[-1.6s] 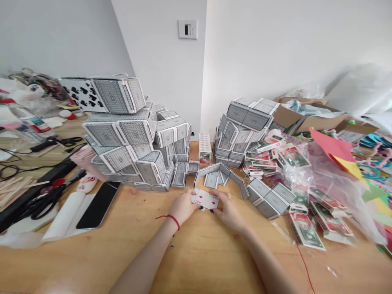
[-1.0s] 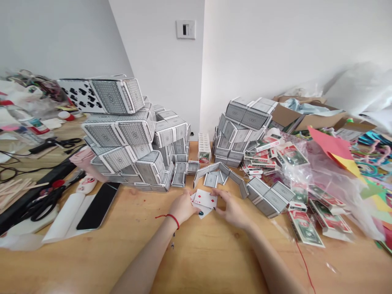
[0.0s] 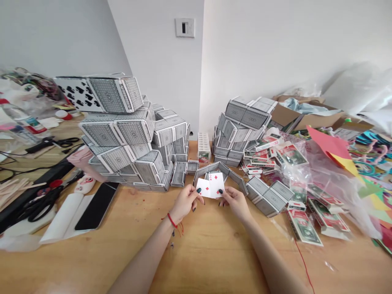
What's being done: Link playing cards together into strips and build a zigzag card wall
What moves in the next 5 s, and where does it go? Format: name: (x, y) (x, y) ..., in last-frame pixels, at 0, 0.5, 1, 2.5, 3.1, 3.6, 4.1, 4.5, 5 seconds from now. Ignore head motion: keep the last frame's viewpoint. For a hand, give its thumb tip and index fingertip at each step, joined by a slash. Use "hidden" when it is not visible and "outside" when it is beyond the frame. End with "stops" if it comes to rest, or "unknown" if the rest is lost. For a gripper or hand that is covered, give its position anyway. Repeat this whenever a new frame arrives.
pair of red-diamond playing cards: (210, 187) (212, 191) (209, 195) (209, 196) (210, 197) (212, 196) (212, 197) (211, 199) (210, 199)
left hand: (200, 189)/(195, 194) (205, 195)/(202, 199) (203, 193)/(201, 197) (202, 192)/(202, 198) (203, 193)/(202, 201) (202, 193)/(203, 197) (206, 196)/(208, 201) (208, 196)/(208, 202) (205, 194)/(201, 203)
right hand: (222, 191)/(219, 193) (218, 196)/(217, 198) (217, 196)/(215, 197) (216, 197)/(213, 198) (216, 197)/(213, 201) (218, 196)/(215, 200) (217, 198)/(212, 201) (214, 200)/(210, 200) (213, 201)/(208, 199)

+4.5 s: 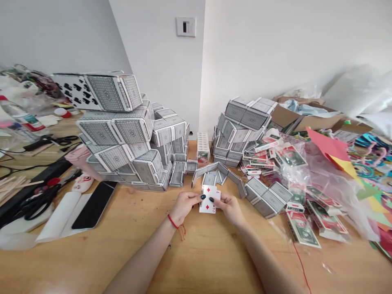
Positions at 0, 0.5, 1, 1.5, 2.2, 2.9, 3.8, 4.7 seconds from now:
left hand: (206, 196)/(206, 202) (203, 195)/(199, 203) (203, 194)/(198, 207) (200, 193)/(199, 203) (204, 194)/(201, 206) (207, 196)/(204, 207) stops
right hand: (213, 200)/(208, 200) (211, 202)/(206, 199) (211, 203)/(205, 202) (211, 204)/(206, 203) (215, 196)/(211, 196) (216, 195)/(213, 196) (217, 194)/(213, 196) (218, 194)/(214, 190)

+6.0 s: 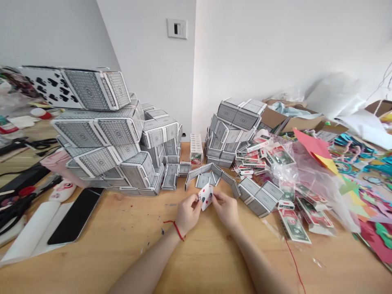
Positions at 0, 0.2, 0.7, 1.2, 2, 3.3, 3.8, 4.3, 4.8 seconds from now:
pair of red-diamond playing cards: (206, 197) (207, 195) (206, 196) (205, 195) (205, 197) (205, 201) (204, 202) (204, 203) (203, 207)
left hand: (201, 202)/(199, 207) (203, 202)/(201, 207) (200, 201)/(200, 206) (201, 201)/(200, 206) (200, 199)/(198, 204) (199, 196)/(201, 191) (198, 196)/(200, 190) (198, 197)/(200, 194) (196, 199)/(198, 199)

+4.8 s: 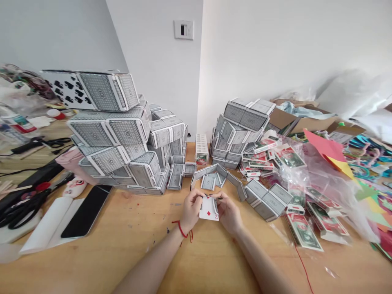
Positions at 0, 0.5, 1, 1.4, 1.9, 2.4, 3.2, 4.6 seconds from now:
pair of red-diamond playing cards: (209, 207) (210, 211) (208, 208) (209, 209) (208, 210) (211, 196) (207, 199) (207, 202)
left hand: (201, 199)/(204, 199) (206, 200)/(209, 199) (208, 197)/(211, 197) (208, 198)/(212, 198) (207, 197)/(210, 200) (207, 197)/(204, 191) (203, 194)/(203, 189) unknown
right hand: (217, 198)/(214, 199) (214, 198)/(216, 204) (213, 199)/(210, 202) (212, 200)/(211, 204) (211, 200)/(210, 203) (221, 193)/(220, 192) (214, 199)/(213, 198) (213, 198)/(213, 197)

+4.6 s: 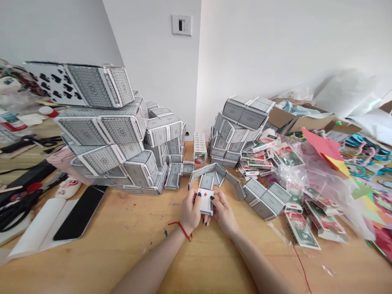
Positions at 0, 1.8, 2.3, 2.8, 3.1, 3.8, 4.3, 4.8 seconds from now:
right hand: (212, 197)/(211, 197) (211, 198)/(211, 196) (211, 200)/(212, 199) (209, 199)/(203, 203) (210, 199)/(203, 201) (209, 201)/(202, 202) (208, 203)/(200, 203) (208, 199)/(205, 197)

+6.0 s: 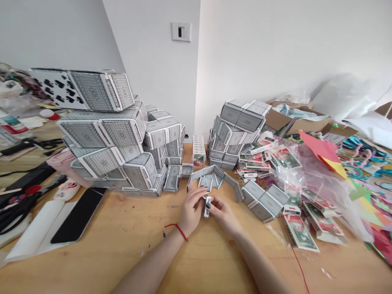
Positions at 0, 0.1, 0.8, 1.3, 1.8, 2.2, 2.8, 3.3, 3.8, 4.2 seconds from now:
pair of red-diamond playing cards: (208, 206) (208, 205) (213, 194) (211, 200) (210, 201) (210, 201) (210, 203) (214, 198) stops
left hand: (203, 199)/(210, 194) (201, 198)/(208, 193) (205, 202)/(205, 198) (208, 212)/(208, 210) (207, 212)/(206, 212) (205, 212)/(206, 212) (206, 213)/(206, 214) (210, 215)/(209, 214) (210, 205)/(210, 192) (210, 208)/(208, 191)
right hand: (209, 206)/(208, 206) (209, 205)/(210, 203) (218, 195)/(214, 191) (216, 196)/(213, 190) (212, 199)/(210, 190) (211, 202)/(207, 194) (212, 202)/(209, 198) (212, 202)/(217, 190) (209, 208)/(215, 187) (214, 201)/(215, 188)

